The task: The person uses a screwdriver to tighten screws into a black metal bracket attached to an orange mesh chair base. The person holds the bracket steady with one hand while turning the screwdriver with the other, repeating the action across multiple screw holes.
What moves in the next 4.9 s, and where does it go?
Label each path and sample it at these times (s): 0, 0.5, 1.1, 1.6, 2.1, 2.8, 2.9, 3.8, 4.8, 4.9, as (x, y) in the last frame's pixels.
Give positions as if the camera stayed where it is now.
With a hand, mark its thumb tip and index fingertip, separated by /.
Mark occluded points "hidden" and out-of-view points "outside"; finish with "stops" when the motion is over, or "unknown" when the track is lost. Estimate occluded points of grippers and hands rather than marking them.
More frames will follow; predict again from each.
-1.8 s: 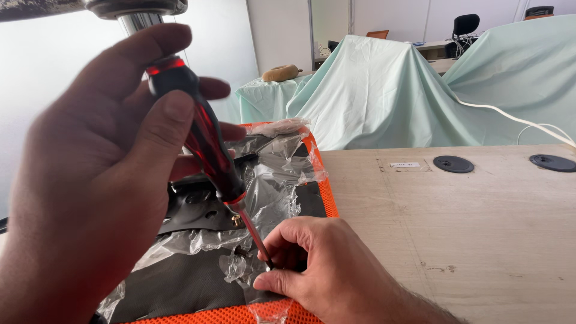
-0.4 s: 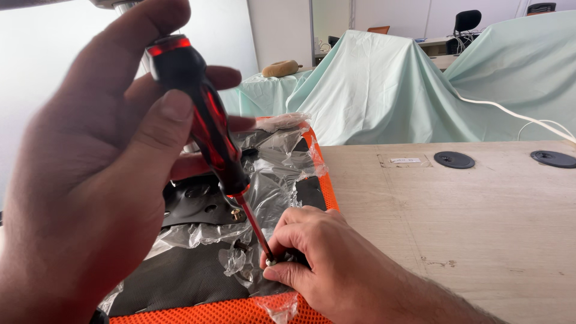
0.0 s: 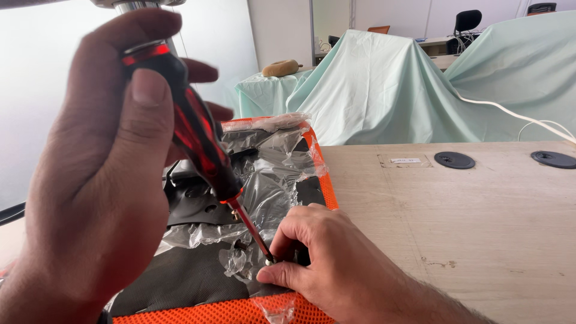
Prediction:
red and black screwdriver: (200, 144) (195, 146) (188, 148) (190, 147) (197, 143) (171, 160) (176, 154) (163, 167) (176, 156) (176, 155)
left hand: (163, 94)/(160, 38) (161, 91)/(144, 22) (156, 78)/(132, 38) (166, 97)/(131, 23) (185, 105)/(148, 30) (171, 103)/(133, 64) (148, 84)/(139, 53) (156, 87)/(133, 65) (185, 109)/(142, 39) (182, 104)/(141, 42)
right hand: (267, 283)/(285, 265) (254, 289)/(276, 259) (250, 287)/(277, 258) (254, 285)/(258, 258) (255, 287)/(259, 267) (251, 286)/(265, 254) (256, 284)/(279, 259) (263, 279)/(260, 267) (256, 283)/(287, 262) (256, 279)/(283, 263)

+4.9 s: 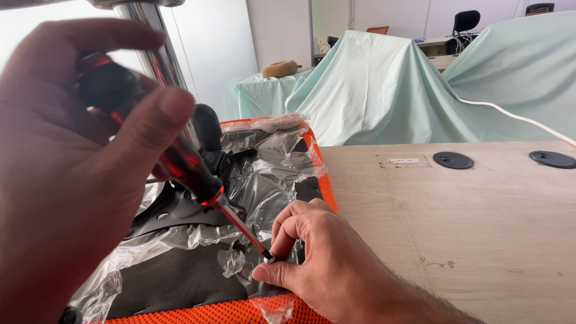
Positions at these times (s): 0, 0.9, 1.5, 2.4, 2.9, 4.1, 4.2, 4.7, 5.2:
red and black screwdriver: (176, 156) (149, 135) (164, 142) (160, 142) (166, 148) (181, 148) (193, 141) stops
left hand: (181, 105)/(141, 42) (130, 81)/(71, 28) (153, 97)/(88, 35) (159, 96)/(86, 26) (170, 102)/(98, 28) (169, 65)/(144, 40) (150, 62)/(153, 26) (182, 70)/(156, 27) (161, 67)/(157, 8)
right hand: (256, 280)/(283, 264) (263, 268)/(255, 250) (263, 279)/(261, 234) (264, 284)/(261, 221) (258, 284)/(279, 253) (252, 287)/(275, 257) (257, 282)/(280, 266) (254, 283)/(284, 260) (259, 285)/(269, 262)

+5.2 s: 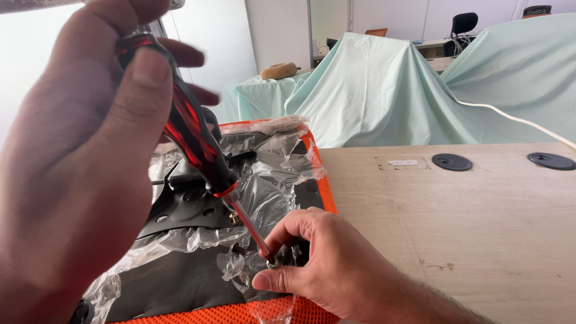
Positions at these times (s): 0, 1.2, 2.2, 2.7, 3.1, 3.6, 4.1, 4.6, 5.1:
red and black screwdriver: (196, 144) (61, 172) (162, 133) (173, 136) (173, 136) (191, 133) (195, 137) (196, 138) (205, 133)
left hand: (165, 69)/(161, 10) (43, 104)/(26, 88) (139, 95)/(109, 45) (158, 101)/(125, 43) (154, 100)/(120, 42) (174, 88)/(170, 57) (190, 81)/(190, 61) (193, 83)/(188, 68) (194, 80)/(197, 50)
right hand: (259, 286)/(269, 263) (240, 233)/(242, 225) (230, 229)/(238, 211) (230, 226)/(236, 216) (230, 226)/(236, 216) (229, 225)/(234, 213) (224, 233)/(241, 216) (252, 206)/(236, 181) (245, 250)/(250, 173)

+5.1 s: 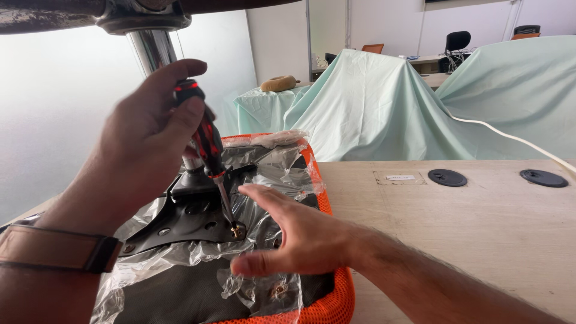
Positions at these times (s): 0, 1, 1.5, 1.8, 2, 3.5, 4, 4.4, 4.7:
red and black screwdriver: (208, 151) (196, 154) (194, 154) (192, 155) (198, 154) (194, 158) (200, 160) (204, 156) (199, 150)
left hand: (199, 103)/(202, 74) (191, 89)/(184, 74) (184, 81)/(200, 58) (192, 104)/(179, 90) (202, 90)/(204, 67) (194, 107)/(181, 95) (210, 110)/(187, 97) (202, 106)/(198, 85) (185, 93)/(195, 61)
right hand: (245, 264)/(250, 188) (228, 244)/(237, 226) (230, 242)/(236, 227) stops

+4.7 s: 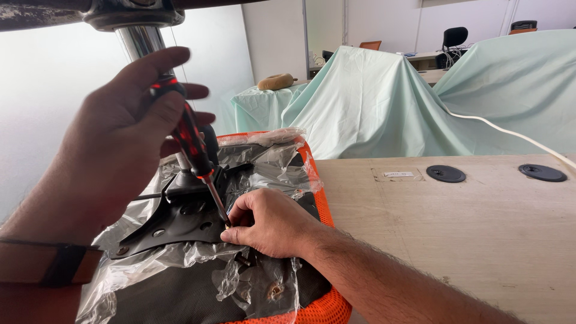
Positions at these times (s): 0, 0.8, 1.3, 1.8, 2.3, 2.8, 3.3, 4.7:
red and black screwdriver: (193, 148) (182, 152) (189, 155) (195, 154) (198, 152) (188, 164) (152, 150) (155, 176)
left hand: (177, 90)/(187, 58) (175, 91)/(149, 65) (196, 103)/(177, 84) (203, 115)/(179, 78) (196, 96)/(181, 77) (198, 100)/(174, 80) (142, 70)/(125, 64) (158, 132)/(143, 93)
right hand: (224, 239)/(235, 225) (224, 239)/(233, 226) (224, 238)/(232, 226) (221, 240)/(230, 225) (220, 240)/(231, 227) (214, 247)/(232, 235) (215, 238)/(231, 229) (277, 241)/(269, 226)

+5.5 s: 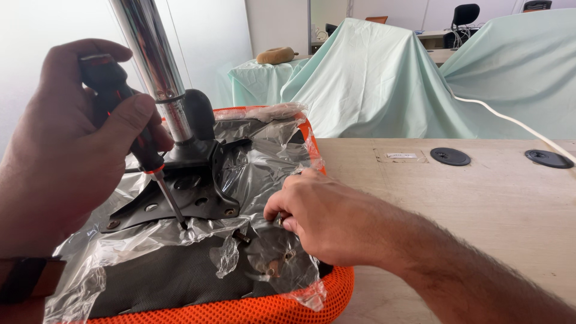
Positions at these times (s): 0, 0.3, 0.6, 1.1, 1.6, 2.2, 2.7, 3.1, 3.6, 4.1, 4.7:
red and black screwdriver: (140, 144) (138, 140) (139, 140) (137, 138) (161, 111) (167, 110) (171, 117) (169, 112) (173, 111) (178, 112) (187, 107)
brass screw: hidden (288, 209) (223, 177) (225, 198) (223, 200) stops
left hand: (143, 100)/(122, 58) (139, 96)/(114, 54) (140, 96)/(117, 54) (137, 94)/(113, 52) (152, 55)/(126, 16) (155, 65)/(133, 20) (169, 71)/(145, 16) (164, 60)/(138, 10) (167, 61)/(143, 12) (169, 60)/(153, 24) (193, 55)/(175, 16)
right hand: (267, 225)/(255, 217) (286, 222)/(288, 211) (223, 186)/(221, 173) (226, 208)/(221, 195) (225, 211)/(223, 195) (224, 210)/(221, 194) (222, 209)/(219, 198) (222, 212)/(217, 199) stops

